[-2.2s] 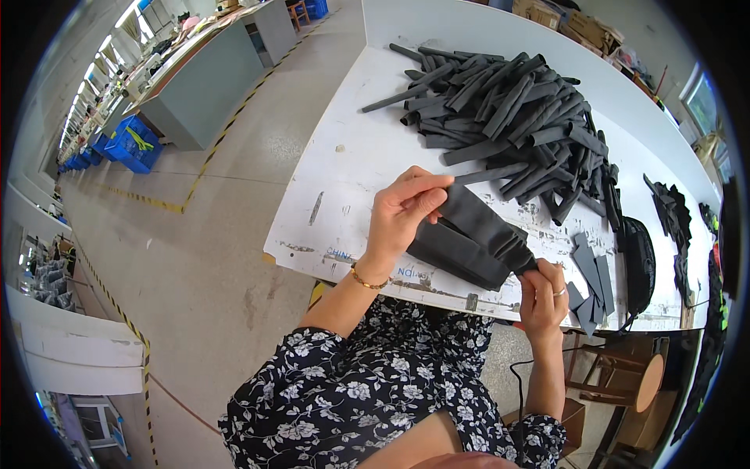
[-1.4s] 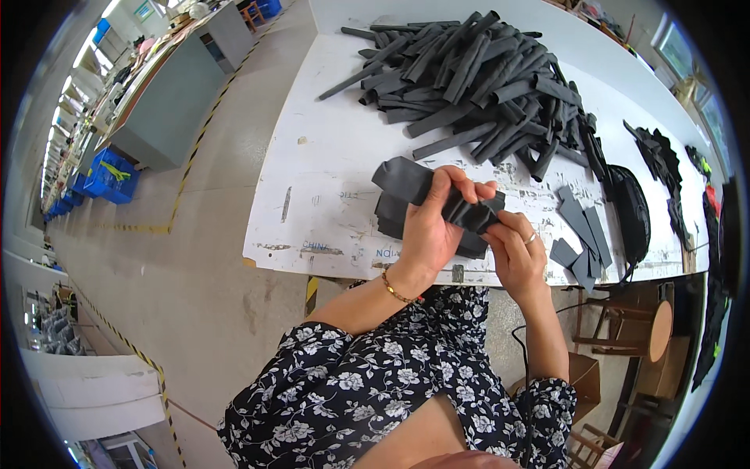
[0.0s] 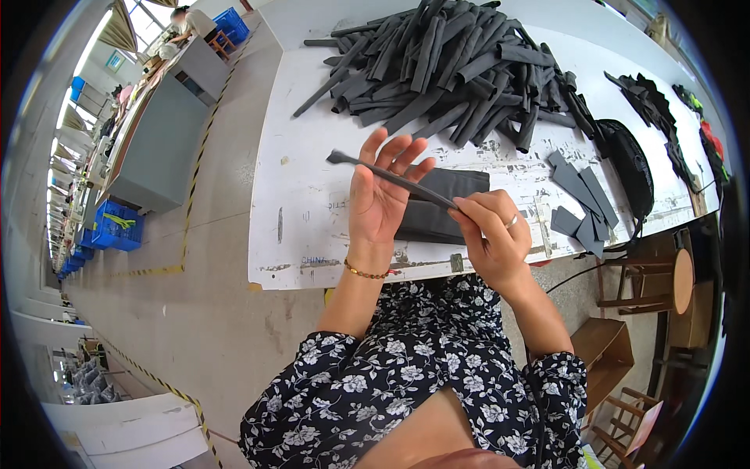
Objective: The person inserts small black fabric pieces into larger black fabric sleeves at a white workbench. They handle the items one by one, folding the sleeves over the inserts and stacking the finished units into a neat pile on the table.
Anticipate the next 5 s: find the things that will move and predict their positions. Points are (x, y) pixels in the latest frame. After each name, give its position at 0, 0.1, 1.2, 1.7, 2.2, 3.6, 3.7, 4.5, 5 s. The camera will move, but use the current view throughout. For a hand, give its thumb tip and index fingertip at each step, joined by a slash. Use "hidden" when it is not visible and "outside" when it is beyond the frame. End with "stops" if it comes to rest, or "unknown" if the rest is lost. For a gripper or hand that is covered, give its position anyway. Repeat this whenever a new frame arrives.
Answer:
black fabric sleeve: (398, 181) (397, 180) (412, 259) (399, 256) (401, 257) (407, 174) (408, 176) (423, 217) (424, 221)
left hand: (354, 161)/(379, 135) (348, 169)/(365, 150) (432, 249)/(443, 231) (418, 243)/(425, 229) (418, 234)/(427, 221) (365, 167)/(363, 154) (367, 169)/(366, 156) (386, 209)/(360, 192) (417, 194)/(411, 163)
right hand: (453, 211)/(461, 202) (458, 207)/(462, 200) (480, 225)/(481, 215) (485, 227)/(488, 217) (480, 200)/(477, 184) (474, 195)/(477, 182) (470, 202)/(479, 181) (475, 233)/(483, 205) (425, 222)/(441, 169)

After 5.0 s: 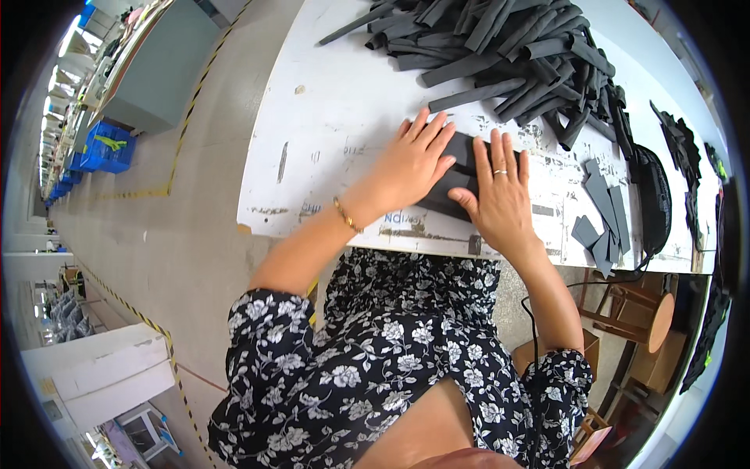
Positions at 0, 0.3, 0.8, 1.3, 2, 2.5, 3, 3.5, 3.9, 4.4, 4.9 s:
black fabric sleeve: (475, 95) (475, 95) (473, 92) (441, 49) (418, 67) (438, 77) (439, 83) (406, 93) (420, 104) (431, 114) (431, 131)
small black fabric insert: hidden hidden (599, 195) (600, 190) (526, 161) (526, 150) (540, 147) (516, 167) (502, 167) (508, 163) hidden
left hand: (449, 160)/(450, 125) (445, 160)/(447, 123) (467, 97)/(456, 82) (434, 53)/(448, 56) (431, 57)/(443, 70) (449, 67)/(464, 78) (450, 74)/(462, 82) (509, 125)/(533, 115) (483, 118)/(515, 129) (481, 114)/(511, 117) (483, 132)/(515, 118)
right hand: (452, 193)/(482, 140) (447, 194)/(477, 139) (610, 216)/(615, 214) (610, 191)/(611, 170) (517, 186)/(533, 159) (523, 163)/(527, 137) (532, 156)/(538, 133) (495, 169)/(535, 139) (493, 179)/(511, 149) (506, 185)/(516, 170) (521, 189)/(532, 193)

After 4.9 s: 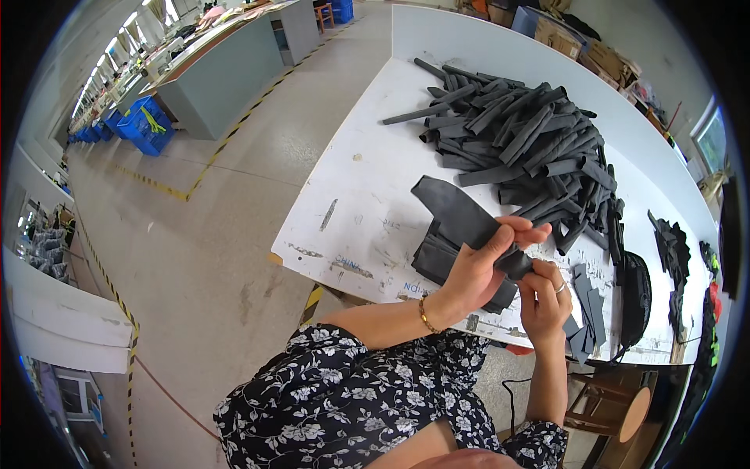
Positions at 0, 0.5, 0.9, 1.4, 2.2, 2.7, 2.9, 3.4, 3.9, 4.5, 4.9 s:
black fabric sleeve: (471, 223) (468, 230) (471, 223) (498, 229) (485, 246) (497, 254) stops
black fabric sleeve: hidden hidden hidden (501, 180) (501, 180) (490, 175) (489, 167) (474, 157) (529, 221) (505, 198) (500, 198)
small black fabric insert: hidden hidden hidden hidden hidden (586, 300) (585, 295) (585, 292) (536, 225) (553, 266) (536, 269)
left hand: (503, 230)/(526, 223) (506, 240)/(528, 239) (500, 228)/(529, 226) (492, 230)/(527, 213) (458, 202)/(456, 192) (482, 177)/(479, 163) (477, 160)/(475, 153) (432, 148)/(444, 158) (504, 216)/(520, 213) (492, 193)/(500, 184) (493, 196)/(493, 190)
right hand: (520, 278)/(528, 279) (514, 280)/(521, 280) (504, 279)/(519, 268) (527, 262)/(531, 254) (520, 260)/(526, 259) (601, 331)/(602, 330) (593, 314)/(598, 313) (588, 313)/(591, 309) (542, 245)/(546, 228) (540, 283)/(556, 271) (528, 283)/(542, 256)

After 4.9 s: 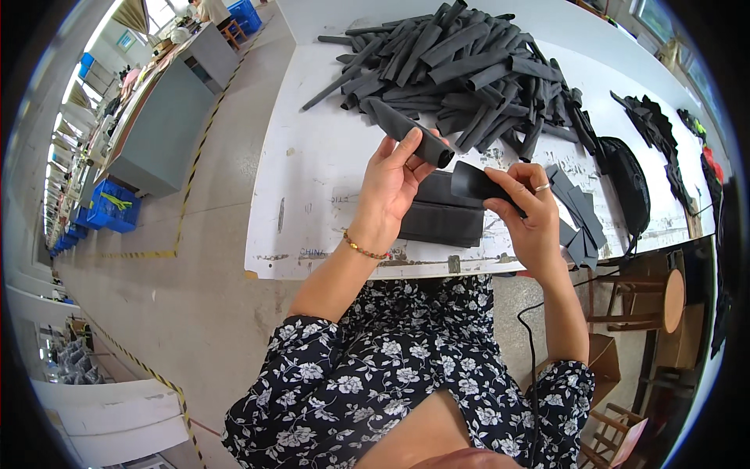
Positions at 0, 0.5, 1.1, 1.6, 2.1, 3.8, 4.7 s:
black fabric sleeve: (408, 131) (419, 140) (383, 146) (389, 151) (390, 164) (427, 185) (413, 220)
small black fabric insert: (490, 188) (511, 182) (478, 192) (474, 189) hidden hidden hidden
left hand: (415, 132)/(416, 126) (428, 141)/(422, 124) (457, 152)/(482, 146) (452, 149)/(477, 145) (428, 147)/(450, 133) (376, 159)/(380, 158) (380, 191)/(370, 187)
right hand: (489, 206)/(491, 172) (498, 185)/(496, 166) (459, 200)/(479, 166) (476, 205)/(481, 188) (486, 206)/(493, 198) (490, 187)/(494, 184) (472, 216)/(481, 202)

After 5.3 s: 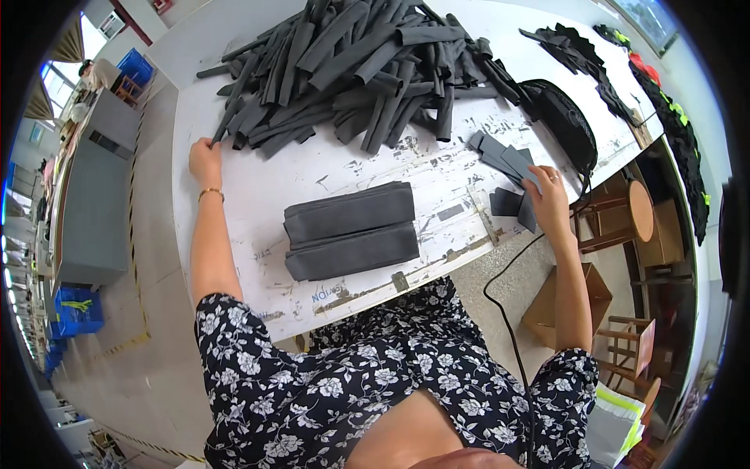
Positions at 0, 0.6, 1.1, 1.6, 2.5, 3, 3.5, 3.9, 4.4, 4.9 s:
black fabric sleeve: (226, 120) (232, 156) (297, 149) (292, 156) (305, 176) (290, 171) (300, 172) (307, 175) (266, 179) (273, 183)
small black fabric insert: (521, 166) (504, 158) (392, 165) (431, 154) (408, 157) (429, 163) (407, 167) (425, 164) (399, 183) (379, 209)
left hand: (221, 142)/(211, 142) (240, 159)/(248, 147) (329, 163)/(326, 139) (329, 162)/(318, 141) (317, 163)/(337, 154) (300, 161)/(309, 158) (311, 163)/(325, 156) (320, 166)/(331, 152) (329, 181)/(305, 136) (342, 175)/(365, 162)
right hand: (529, 180)/(533, 168) (517, 156)/(507, 142) (368, 171)/(367, 151) (386, 163)/(393, 165) (371, 163)/(369, 136) (415, 198)/(413, 141) (399, 186)/(394, 154) (399, 178)/(392, 160) (382, 195)/(381, 154) (373, 219)/(375, 193)

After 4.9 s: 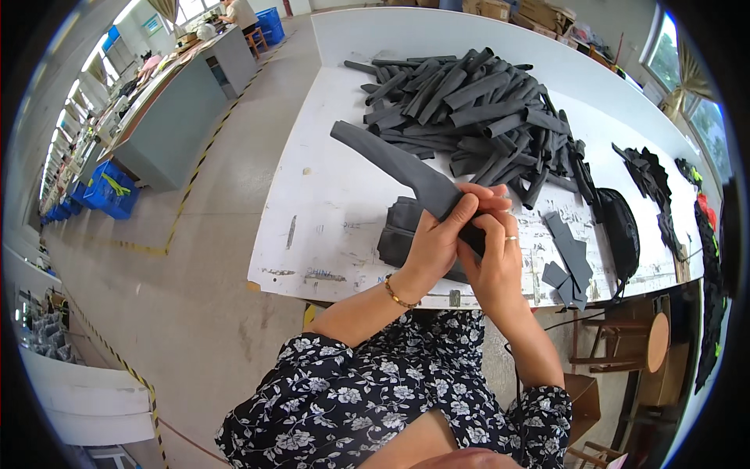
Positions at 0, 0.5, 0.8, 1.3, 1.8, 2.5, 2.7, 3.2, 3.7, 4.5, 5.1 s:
black fabric sleeve: (408, 171) (408, 174) (419, 187) (419, 209) (420, 205) (447, 210) (453, 211) (458, 226) (457, 204) (441, 228) (441, 228)
small black fabric insert: (473, 236) (477, 228) (488, 240) hidden hidden hidden hidden hidden hidden hidden hidden
left hand: (466, 193)/(485, 192) (456, 189)/(480, 185) (438, 182)/(464, 174) (455, 215)/(480, 213) (451, 212)/(478, 199) (394, 194)/(402, 185) (420, 198)/(429, 191) (409, 196)/(418, 191) (411, 172)/(407, 176) (443, 106)/(438, 104) (474, 117)/(465, 103)
right hand: (462, 242)/(478, 220) (474, 250)/(483, 235) (483, 257)/(492, 252) (477, 261)/(486, 258) (483, 251)/(489, 250) (515, 226)/(526, 226) (501, 224)/(509, 213) (504, 228)/(514, 228) (514, 216)/(508, 212) (574, 273)/(580, 267) (559, 263)/(564, 257)

